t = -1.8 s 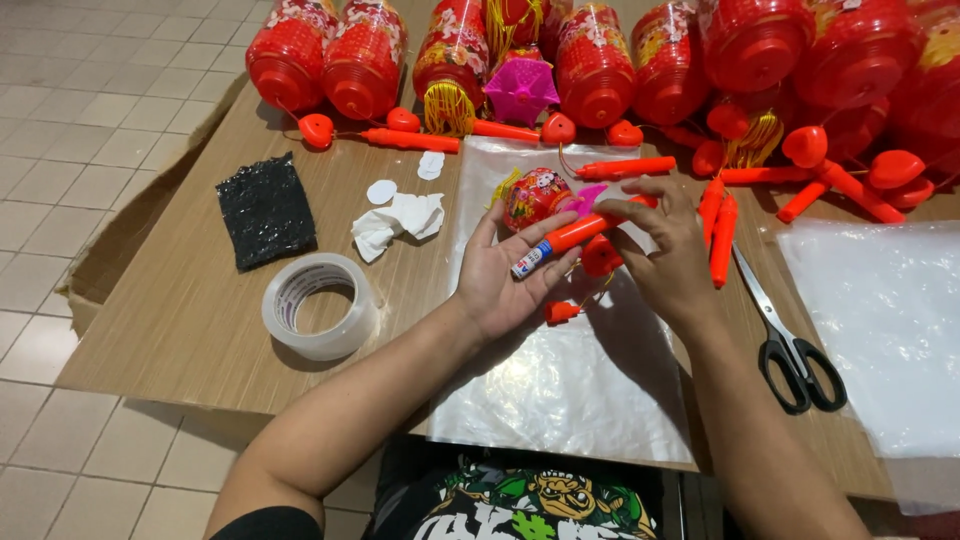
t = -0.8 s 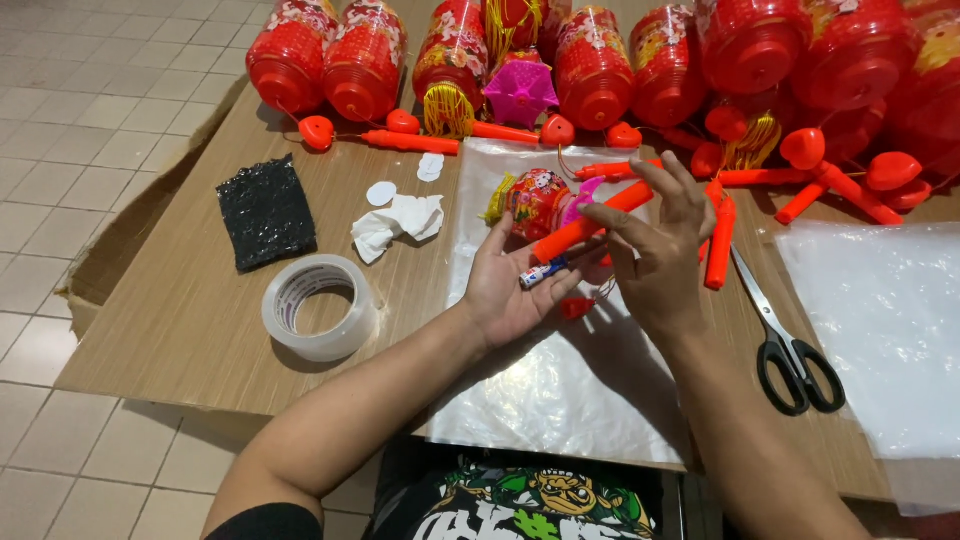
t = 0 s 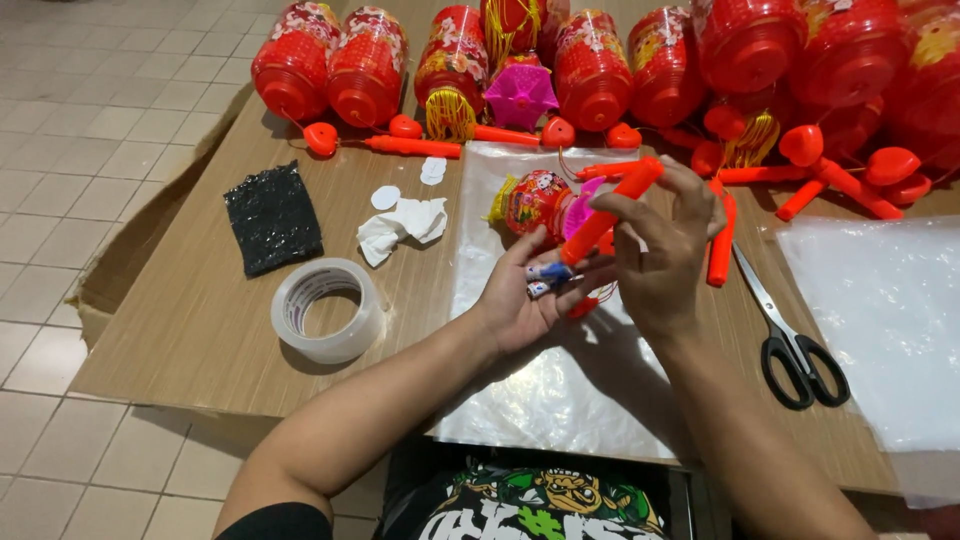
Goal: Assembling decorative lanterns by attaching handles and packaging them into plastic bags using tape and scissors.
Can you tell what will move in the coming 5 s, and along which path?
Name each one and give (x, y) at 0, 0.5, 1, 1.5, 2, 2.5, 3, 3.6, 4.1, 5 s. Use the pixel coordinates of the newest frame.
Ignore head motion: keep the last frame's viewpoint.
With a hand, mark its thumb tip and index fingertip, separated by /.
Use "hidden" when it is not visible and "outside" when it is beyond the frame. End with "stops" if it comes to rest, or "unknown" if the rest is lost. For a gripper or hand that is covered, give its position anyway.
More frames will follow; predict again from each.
red tube lantern handle: (609, 210) (659, 203) (633, 277) stops
blue and white AA battery: (545, 287) (518, 269) (521, 266) (564, 292) (593, 278) (761, 162) (769, 199) (759, 211) stops
blue and white AA battery: (547, 272) (526, 252) (528, 251) (555, 290) (577, 277) (562, 287) (596, 293) (601, 263) (644, 220) (771, 208)
left hand: (546, 227)/(594, 248) (519, 201)/(558, 230) (521, 202)/(559, 230) (551, 229)/(576, 261) (538, 219)/(556, 254) (565, 277)/(566, 265) (592, 314)/(581, 277) (598, 274)/(597, 265) (601, 273)/(576, 251) (600, 305)/(601, 288)
right hand: (626, 213)/(602, 205) (636, 222)/(659, 224) (633, 244)/(648, 245) (550, 311)/(541, 275) (556, 294)/(548, 268) (746, 164)/(755, 153) (755, 206)/(763, 188) (631, 261)/(628, 228) (636, 243)/(627, 214) (753, 224)/(768, 200)

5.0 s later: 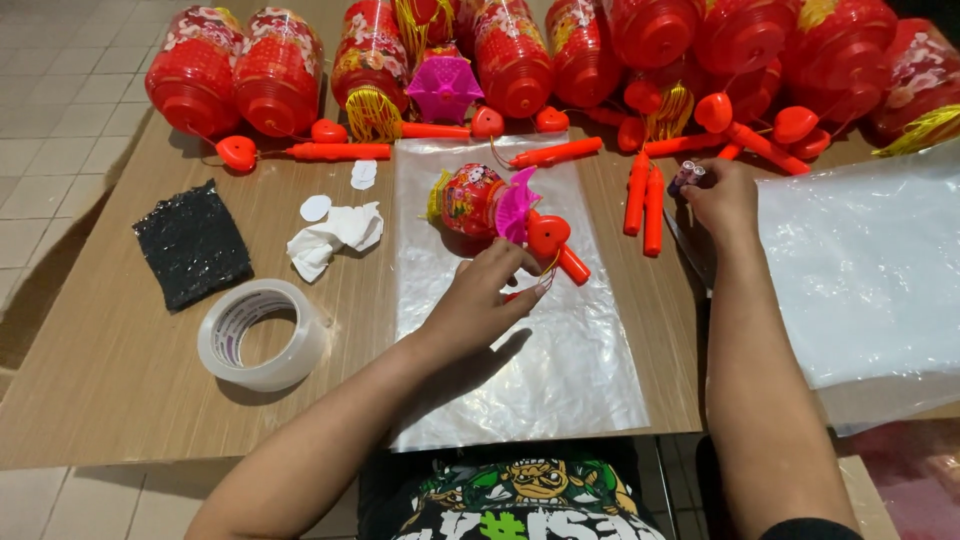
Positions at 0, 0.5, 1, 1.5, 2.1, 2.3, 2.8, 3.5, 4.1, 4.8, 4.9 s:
red tube lantern handle: (567, 261) (567, 261) (576, 212) (623, 223) (540, 214) (532, 217) (532, 219) (527, 215) (534, 220) (536, 227) (536, 228)
small red lantern with pink top: (483, 202) (483, 202) (480, 196) (480, 212) (467, 231) (467, 228) (469, 226) (468, 223) (467, 219) (467, 199) (466, 199)
small red handle cap: (522, 302) (523, 301) (512, 246) (440, 182) (471, 206) (467, 209) (463, 215) (458, 216) (464, 215) (476, 222) (476, 222)
left hand: (541, 292)/(541, 275) (529, 321)/(526, 280) (514, 261)/(512, 235) (429, 180)/(463, 167) (473, 217)/(474, 188) (473, 217)/(476, 192) (475, 220)/(477, 206) (473, 208)/(472, 220) (484, 230)/(475, 184) (487, 236)/(482, 211) (489, 239)/(483, 208)
right hand: (681, 192)/(692, 167) (584, 263)/(596, 229) (592, 236)/(598, 221) (652, 236)/(645, 241) (552, 226)/(532, 204) (546, 238)/(530, 212) (542, 236)/(534, 206) (536, 228)/(530, 195) (546, 230)/(535, 207) (548, 231)/(537, 222) (551, 229)/(537, 225)

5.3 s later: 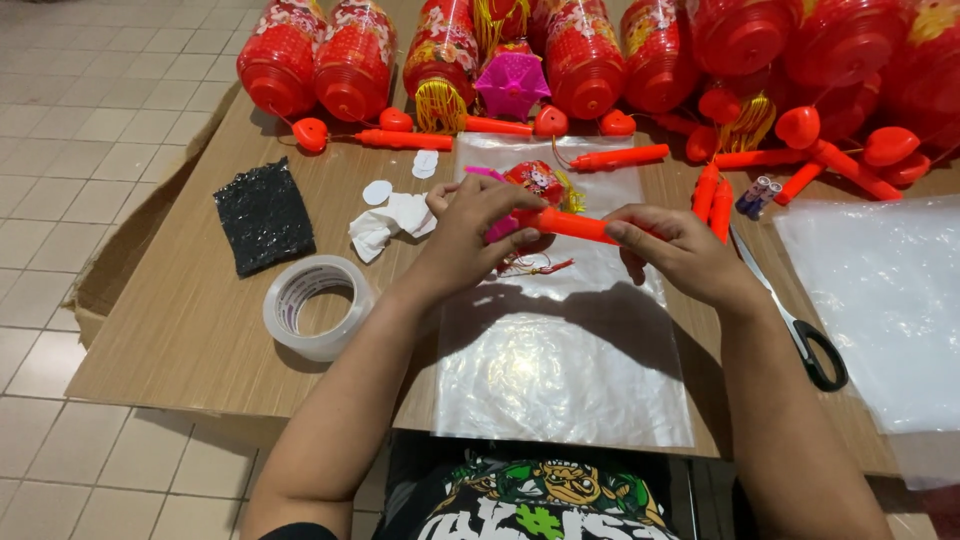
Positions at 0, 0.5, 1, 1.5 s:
red tube lantern handle: (594, 229) (595, 234) (599, 235) (622, 208)
right hand: (613, 227)/(593, 234) (605, 241)/(589, 234) (598, 249)/(586, 228) (622, 222)/(625, 201)

